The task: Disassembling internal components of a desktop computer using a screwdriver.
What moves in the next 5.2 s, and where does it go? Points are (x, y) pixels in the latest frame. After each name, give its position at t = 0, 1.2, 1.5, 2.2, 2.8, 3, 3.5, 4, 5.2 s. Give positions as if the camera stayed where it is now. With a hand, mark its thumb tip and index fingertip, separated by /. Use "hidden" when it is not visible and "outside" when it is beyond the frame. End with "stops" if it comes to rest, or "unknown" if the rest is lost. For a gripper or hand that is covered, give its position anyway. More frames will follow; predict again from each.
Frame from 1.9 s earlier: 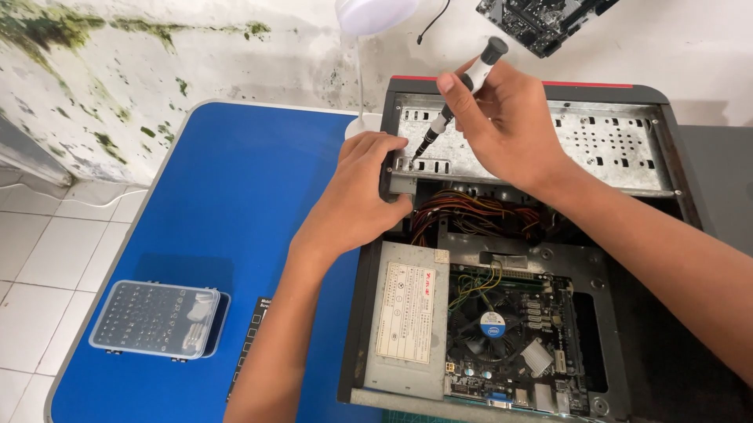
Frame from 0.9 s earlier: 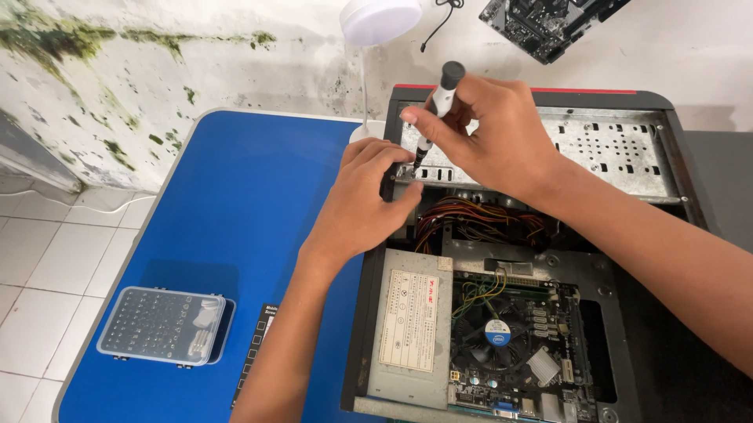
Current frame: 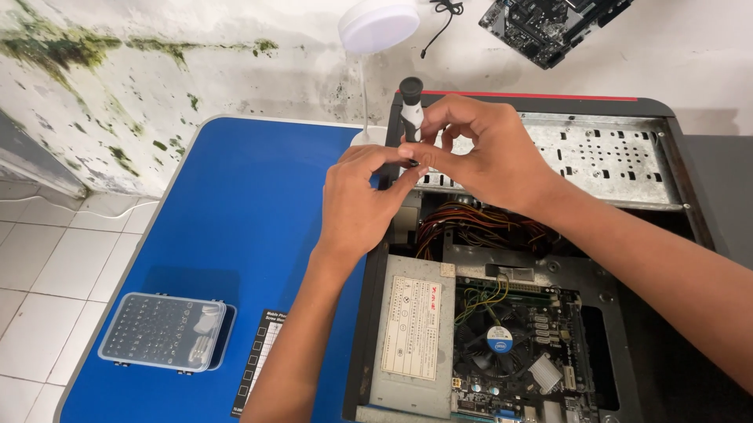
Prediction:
black and white precision screwdriver: (412, 127) (423, 130) (419, 126) (432, 129) (442, 114) (446, 115) (459, 120) (475, 109) (485, 101)
left hand: (422, 171)/(413, 161) (417, 166)/(427, 162) (418, 166)/(424, 170) (418, 169)/(419, 176) (414, 170)/(423, 152) (408, 183)/(414, 169) (416, 179)/(419, 170) (399, 171)/(392, 197) (409, 172)/(420, 160)
right hand: (408, 150)/(417, 144) (404, 156)/(442, 152) (413, 153)/(436, 163) (404, 160)/(452, 162) (428, 140)/(405, 147) (430, 139)/(418, 121) (449, 141)/(419, 120) (462, 123)/(440, 110) (466, 120)/(450, 106)

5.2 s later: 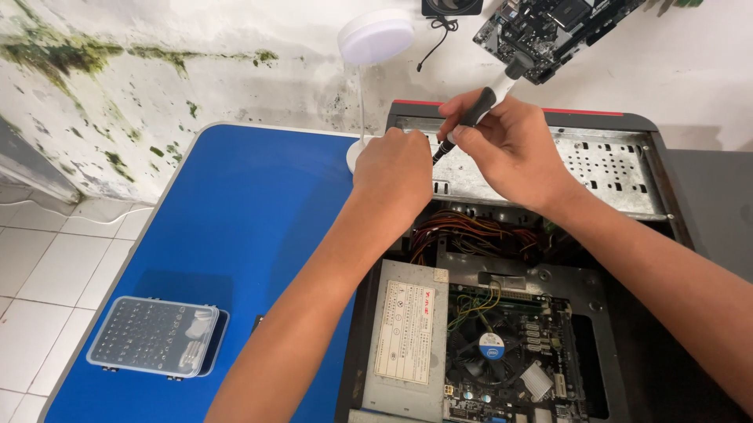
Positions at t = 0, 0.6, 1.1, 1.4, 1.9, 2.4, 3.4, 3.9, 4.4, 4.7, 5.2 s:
black and white precision screwdriver: (476, 112) (475, 115) (477, 110) (446, 119) (385, 177) (357, 210) (323, 220) (300, 261) (298, 268) (298, 269) (294, 263)
small silver screw: hidden hidden hidden hidden (340, 230) (328, 254) (317, 269) (311, 296) (306, 306) stops
left hand: (404, 179)/(414, 168) (413, 168)/(408, 164) (420, 173)/(412, 173) (389, 189)/(383, 195) (340, 241)/(345, 233) (327, 265)/(331, 254) (316, 277)/(318, 271) (305, 303)/(308, 296) (297, 314)/(300, 308) (291, 325)/(294, 312) (281, 298)/(296, 288)
right hand: (459, 130)/(443, 116) (460, 130)/(445, 114) (459, 122)/(452, 112) (423, 134)/(421, 130) (362, 200)/(369, 190) (339, 233)/(342, 228) (319, 231)/(314, 220) (294, 271)/(296, 263) (291, 287)/(298, 267) (291, 288)/(295, 263) (285, 274)/(288, 257)

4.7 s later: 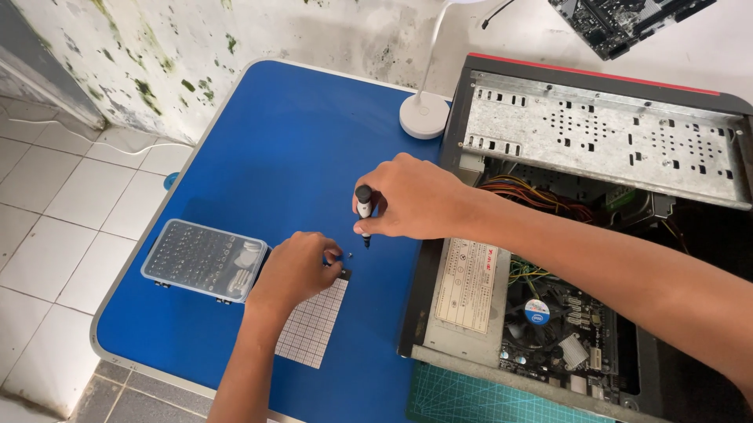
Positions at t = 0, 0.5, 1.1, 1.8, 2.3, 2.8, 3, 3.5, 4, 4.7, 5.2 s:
black and white precision screwdriver: (365, 211) (363, 205) (386, 173) (460, 141) (544, 92) (564, 68) (565, 68) (551, 74) stops
left hand: (338, 268)/(339, 257) (334, 240)/(347, 233) (356, 223)/(359, 206) (404, 195)/(409, 182) (447, 149)/(458, 132) (488, 132)/(499, 120) (484, 132)/(500, 118) (480, 131)/(492, 131) (477, 171)/(501, 127) (477, 169)/(495, 132) (474, 170)/(495, 130)
right hand: (359, 228)/(360, 205) (355, 214)/(356, 198) (381, 180)/(381, 174) (458, 152)/(455, 141) (529, 91)/(532, 86) (544, 67)/(572, 74) (549, 64)/(556, 62) (535, 70)/(545, 70) (538, 71)/(545, 69) stops

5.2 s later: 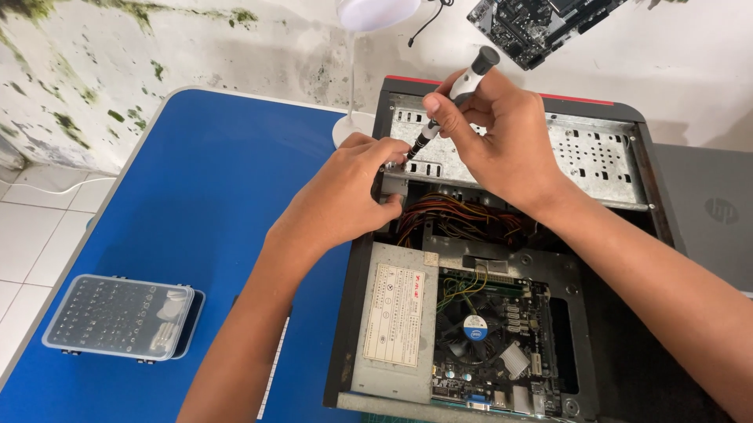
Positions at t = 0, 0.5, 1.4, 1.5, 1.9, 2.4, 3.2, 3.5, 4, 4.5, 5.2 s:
black and white precision screwdriver: (447, 107) (450, 108) (448, 114) (449, 113) (444, 114) (436, 114) (424, 109) (427, 110) (421, 113) (418, 109) (411, 116)
left hand: (391, 197)/(408, 155) (391, 197)/(408, 158) (393, 197)/(409, 159) (393, 197)/(409, 159) (393, 197)/(408, 156) (393, 197)/(404, 157) (412, 154)/(399, 168) (423, 151)/(405, 138) (428, 154)/(419, 135) (420, 145)/(416, 139) (414, 145)/(403, 145)
right hand: (432, 105)/(440, 97) (432, 109)/(443, 101) (431, 115)/(445, 116) (431, 115)/(443, 114) (421, 119)/(441, 115) (416, 132)/(426, 108) (415, 126)/(431, 139) (401, 129)/(443, 123) (399, 134)/(422, 144) (407, 133)/(396, 123) (390, 137)/(395, 117)

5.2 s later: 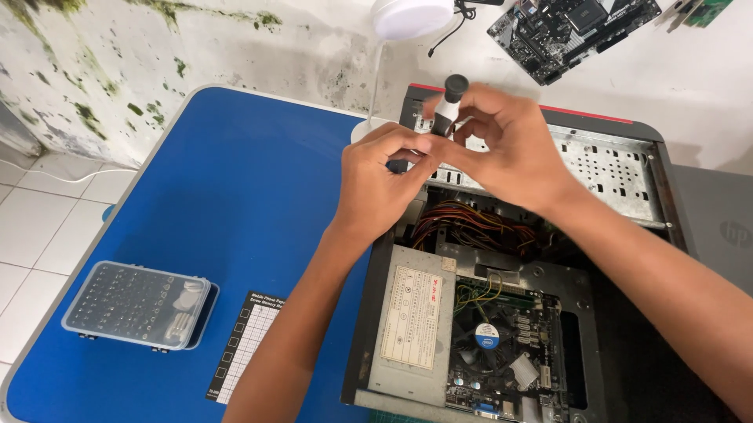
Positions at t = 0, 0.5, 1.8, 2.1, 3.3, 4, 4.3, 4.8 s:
black and white precision screwdriver: (441, 125) (449, 126) (444, 119) (445, 117) (450, 112) (442, 121) (441, 119) (447, 125)
left hand: (441, 152)/(431, 152) (438, 155)/(447, 152) (443, 152)/(440, 141) (446, 154)/(434, 121) (456, 155)/(435, 135) (433, 155)/(446, 148) (439, 149)/(436, 145) (445, 149)/(436, 146)
right hand: (420, 143)/(426, 124) (425, 144)/(459, 139) (436, 141)/(449, 150) (423, 137)/(457, 135) (438, 132)/(446, 131) (421, 140)/(455, 138) (422, 141)/(435, 122) (424, 143)/(475, 133)

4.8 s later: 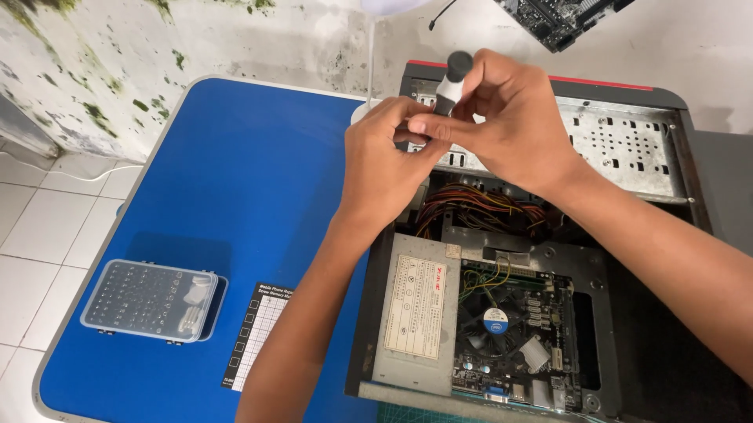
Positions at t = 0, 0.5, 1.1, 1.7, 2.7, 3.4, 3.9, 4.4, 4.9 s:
black and white precision screwdriver: (442, 106) (449, 107) (449, 97) (449, 103) (462, 103) (451, 105) (448, 105) (454, 103) (445, 99)
left hand: (443, 132)/(433, 128) (452, 132)/(442, 126) (448, 132)/(433, 135) (449, 133)/(440, 117) (450, 135)/(457, 129) (446, 137)/(445, 132) (459, 126)/(441, 121) (447, 132)/(446, 127) (444, 137)/(446, 125)
right hand: (418, 127)/(472, 113) (445, 132)/(432, 122) (439, 120)/(446, 128) (441, 127)/(454, 117) (442, 124)/(478, 123) (441, 123)/(463, 122) (448, 123)/(447, 123) (431, 127)/(437, 102) (431, 128)/(443, 111)

